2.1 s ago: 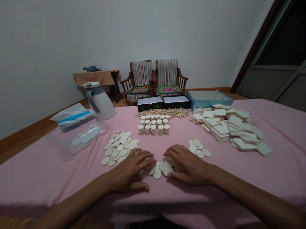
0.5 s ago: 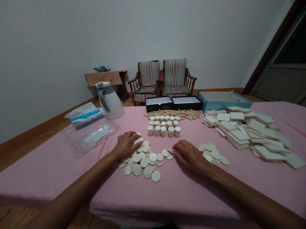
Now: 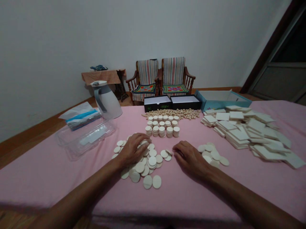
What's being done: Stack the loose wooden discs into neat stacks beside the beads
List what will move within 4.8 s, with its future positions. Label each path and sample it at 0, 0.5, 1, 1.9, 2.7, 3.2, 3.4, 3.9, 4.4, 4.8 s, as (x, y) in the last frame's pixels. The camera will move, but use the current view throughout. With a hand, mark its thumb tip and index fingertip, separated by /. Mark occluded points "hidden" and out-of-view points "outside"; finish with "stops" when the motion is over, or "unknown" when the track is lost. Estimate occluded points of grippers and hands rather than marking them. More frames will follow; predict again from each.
pile of loose wooden discs: (142, 162) (142, 161) (144, 160) (145, 161) (144, 163) (145, 159) (144, 159) (147, 160) stops
left hand: (147, 143)/(150, 140) (145, 143)/(145, 138) (155, 149)/(154, 142) (164, 155)/(161, 144) (170, 161)/(171, 144) (157, 197)/(168, 166) (157, 176)/(166, 159) (159, 160)/(158, 141) (164, 162)/(167, 145) (156, 145)/(159, 142)
right hand: (177, 152)/(174, 153) (177, 152)/(174, 153) (177, 151)/(174, 152) (178, 151)/(174, 153) (183, 149)/(178, 148) (198, 171)/(192, 148) (201, 158)/(195, 146) (171, 152)/(164, 144) (179, 151)/(176, 151) (182, 143)/(178, 142)

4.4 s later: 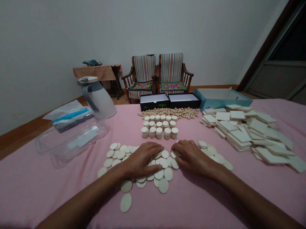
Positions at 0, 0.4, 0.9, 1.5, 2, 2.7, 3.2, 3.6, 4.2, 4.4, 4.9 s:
left hand: (162, 169)/(165, 149) (153, 150)/(156, 146) (158, 155)/(160, 150) (162, 153)/(164, 146) (149, 142)/(149, 140) (143, 148)/(147, 144) (143, 145)/(142, 140) (141, 145)/(140, 144) (141, 145)/(140, 141) (144, 145)/(143, 140) (146, 157)/(148, 152)
right hand: (178, 156)/(174, 155) (181, 146)/(176, 146) (179, 150)/(172, 145) (173, 150)/(169, 150) (174, 149)/(169, 146) (174, 150)/(170, 151) stops

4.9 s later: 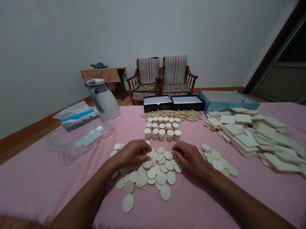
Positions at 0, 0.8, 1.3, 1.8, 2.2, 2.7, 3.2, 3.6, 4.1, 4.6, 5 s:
pale wooden disc: (149, 155) (146, 144) (146, 143) (146, 142) hidden hidden hidden hidden hidden hidden hidden
pale wooden disc: hidden (151, 151) (151, 151) (149, 148) (148, 145) (146, 142) (146, 143) (146, 143) hidden hidden hidden
pale wooden disc: hidden hidden hidden hidden hidden hidden (160, 150) (160, 150) (160, 150) (161, 151) (145, 139)
left hand: (148, 158)/(151, 153) (145, 148)/(148, 143) (147, 146)/(146, 140) unknown

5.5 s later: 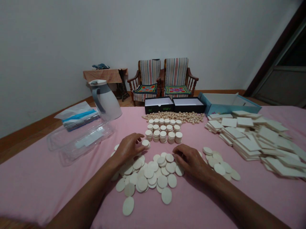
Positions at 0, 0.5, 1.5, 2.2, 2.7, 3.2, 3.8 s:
pale wooden disc: hidden hidden (154, 167) (154, 165) (146, 141) stops
left hand: (146, 147)/(146, 138) (147, 148)/(148, 140) (154, 174)/(156, 166) (152, 169)/(156, 161) (146, 145)/(144, 142) (148, 148)/(149, 145) (159, 157)/(161, 153)

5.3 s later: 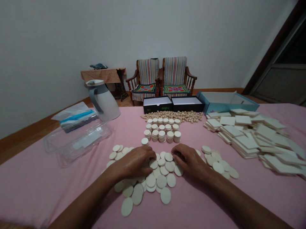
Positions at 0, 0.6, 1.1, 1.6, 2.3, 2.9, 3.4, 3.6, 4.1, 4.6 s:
pale wooden disc: (153, 164) (145, 141) (144, 140) (144, 140) hidden hidden hidden hidden hidden hidden
pale wooden disc: hidden (156, 157) (156, 157) (156, 157) (144, 140) stops
pale wooden disc: hidden hidden hidden hidden (168, 157) (162, 150) (155, 147) (156, 147) hidden hidden
pale wooden disc: hidden hidden hidden hidden hidden hidden hidden (157, 153) (157, 148) (155, 146)
left hand: (149, 168)/(155, 163) (142, 144)/(147, 139) (153, 158)/(158, 156) (155, 159)/(159, 159) (138, 132)/(139, 133) (140, 133)/(140, 136) stops
right hand: (176, 156)/(173, 157) (176, 156)/(174, 157) (176, 156)/(173, 157) (176, 156)/(174, 157) (172, 160)/(166, 156) (163, 154)/(164, 149) (157, 148)/(159, 147) (159, 155)/(162, 150) (159, 153)/(163, 150) (160, 148)/(161, 148)

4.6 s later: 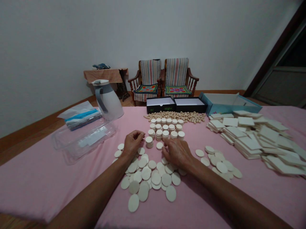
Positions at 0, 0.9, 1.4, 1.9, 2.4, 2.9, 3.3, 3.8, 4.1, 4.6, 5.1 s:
pale wooden disc: hidden (164, 160) (162, 157) (162, 156) (158, 143) (158, 144) (158, 144) (158, 144) (158, 144) (158, 144) hidden
pale wooden disc: hidden hidden hidden hidden hidden hidden (171, 153) (170, 152) (169, 153) (162, 143) (157, 143)
right hand: (164, 147)/(165, 147) (171, 162)/(166, 163) (168, 156)/(167, 159) (165, 159)/(164, 157) (160, 146)/(159, 145) (168, 146)/(166, 146) (178, 155)/(169, 152) (174, 155)/(166, 150) (174, 155)/(170, 152) (164, 146)/(164, 142) (160, 144)/(163, 142)

